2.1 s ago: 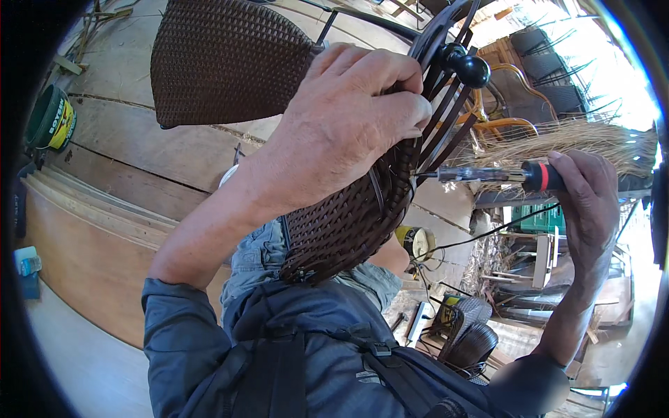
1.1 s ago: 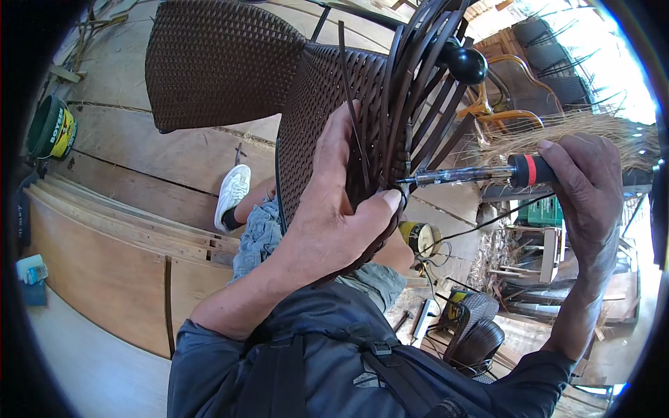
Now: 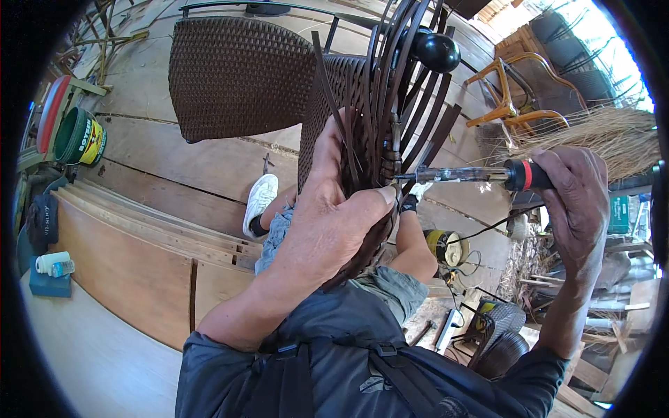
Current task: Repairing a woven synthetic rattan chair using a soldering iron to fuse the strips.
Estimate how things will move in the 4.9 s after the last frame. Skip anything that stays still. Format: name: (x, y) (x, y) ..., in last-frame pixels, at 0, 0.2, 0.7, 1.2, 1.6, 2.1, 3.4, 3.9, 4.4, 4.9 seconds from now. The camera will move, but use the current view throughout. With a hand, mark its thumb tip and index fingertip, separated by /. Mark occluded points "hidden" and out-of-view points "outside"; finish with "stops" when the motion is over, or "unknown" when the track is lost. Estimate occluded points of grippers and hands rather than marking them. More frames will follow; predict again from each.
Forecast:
black and red soldering iron: (498, 175) (499, 178) (511, 197) (505, 209) (573, 137) (463, 103) (434, 127) (435, 128) (445, 136) (457, 220)
brown woven rattan chair: (319, 104) (317, 106) (311, 112) (309, 113) (300, 112) (310, 110) (342, 96) (341, 99) (343, 102) (344, 130)
left hand: (392, 193)/(361, 114) (393, 190)/(359, 114) (389, 186)/(358, 116) (391, 189)/(360, 118) (387, 189)/(356, 116) (390, 188)/(360, 119) (365, 182)/(344, 132) (365, 175)/(341, 131) (378, 176)/(347, 132) (361, 256)/(340, 214)
right hand: (548, 189)/(541, 154) (551, 188)/(543, 153) (561, 216)/(559, 180) (561, 241)/(553, 197) (503, 185)/(520, 161) (397, 167)/(431, 141) (381, 200)/(379, 159) (383, 191)/(384, 171) (390, 190)/(396, 173) (394, 243)/(398, 222)

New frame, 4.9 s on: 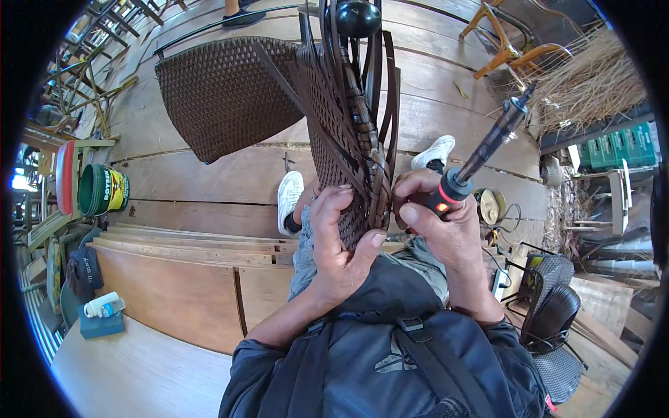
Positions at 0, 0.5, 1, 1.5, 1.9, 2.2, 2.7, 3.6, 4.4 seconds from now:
black and red soldering iron: (463, 176) (450, 169) (454, 177) (511, 106) (474, 74) (494, 57) (487, 91) (443, 80) (437, 63)
brown woven rattan chair: (326, 115) (328, 116) (324, 116) (287, 112) (284, 130) (286, 119) (293, 119) (300, 136) (303, 143)
left hand: (378, 232)/(346, 195) (381, 232)/(351, 199) (365, 219)/(347, 195) (335, 145)/(342, 125) (379, 191)/(387, 145) (344, 146)/(350, 124) (397, 181)/(376, 123) (403, 196)/(393, 165) (427, 215)/(394, 158)
right hand: (402, 213)/(403, 191) (396, 210)/(394, 188) (399, 210)/(395, 198) (433, 149)/(437, 131) (395, 123)/(403, 100) (416, 105)/(428, 72) (419, 138)/(436, 106) (403, 107)/(416, 94) (396, 98)/(413, 93)

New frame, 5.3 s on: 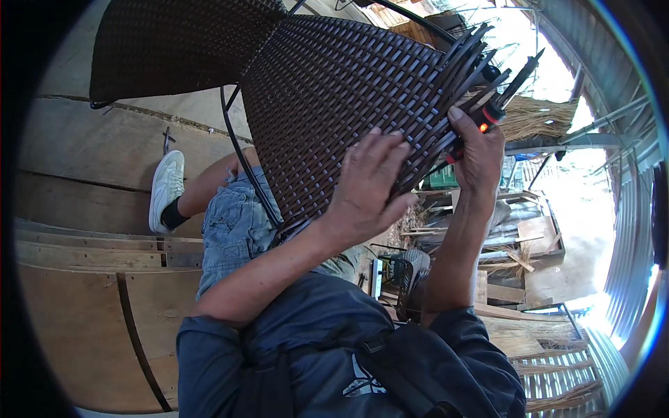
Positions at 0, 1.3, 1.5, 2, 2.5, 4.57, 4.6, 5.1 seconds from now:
black and red soldering iron: (500, 103) (502, 124) (501, 121) (471, 127) (500, 139) (434, 142) (437, 143) (474, 161)
brown woven rattan chair: (308, 84) (343, 88) (335, 92) (334, 87) (308, 101) (343, 128) (339, 131) (337, 132)
left hand: (404, 195)/(405, 144) (341, 184)/(336, 179) (346, 225)/(338, 212) (372, 195)/(368, 182) (379, 198)/(363, 192) (431, 126)/(435, 117) (432, 126)/(435, 117) (442, 123)/(433, 111)
right hand: (454, 108)/(457, 102) (459, 117)/(458, 108) (461, 115)/(458, 108) (430, 132)/(436, 134) (453, 134)/(459, 126) (408, 132)/(400, 136) (412, 134)/(403, 139) (443, 154)/(436, 149)

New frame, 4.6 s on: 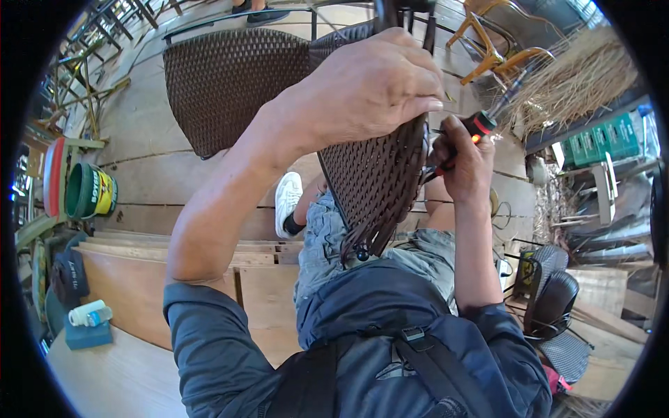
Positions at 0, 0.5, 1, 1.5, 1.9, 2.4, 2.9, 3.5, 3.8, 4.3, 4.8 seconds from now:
black and red soldering iron: (488, 117) (516, 130) (541, 106) (521, 152) (486, 151) (454, 109) (426, 108) (515, 151) (483, 158) (470, 152) (473, 154)
brown woven rattan chair: (340, 148) (347, 147) (311, 79) (353, 129) (379, 126) (374, 128) (388, 115) (370, 124) (392, 117) stops
left hand: (427, 107)/(429, 93) (447, 95)/(437, 84) (453, 93)/(443, 85) (432, 106)/(413, 90) (415, 94)/(405, 88) (419, 91)/(406, 86) (407, 84)/(399, 79) (409, 85)/(393, 79) (409, 88)/(396, 81) (402, 90)/(389, 85) (399, 87)/(387, 83)
right hand: (450, 117)/(446, 125) (468, 135)/(469, 128) (490, 101)/(493, 92) (488, 151)/(486, 150) (438, 165)/(445, 161) (394, 129)/(418, 116) (388, 129)/(415, 112) (511, 174)/(514, 152) (500, 184)/(505, 155) (494, 179)/(496, 150) (497, 180)/(498, 145)

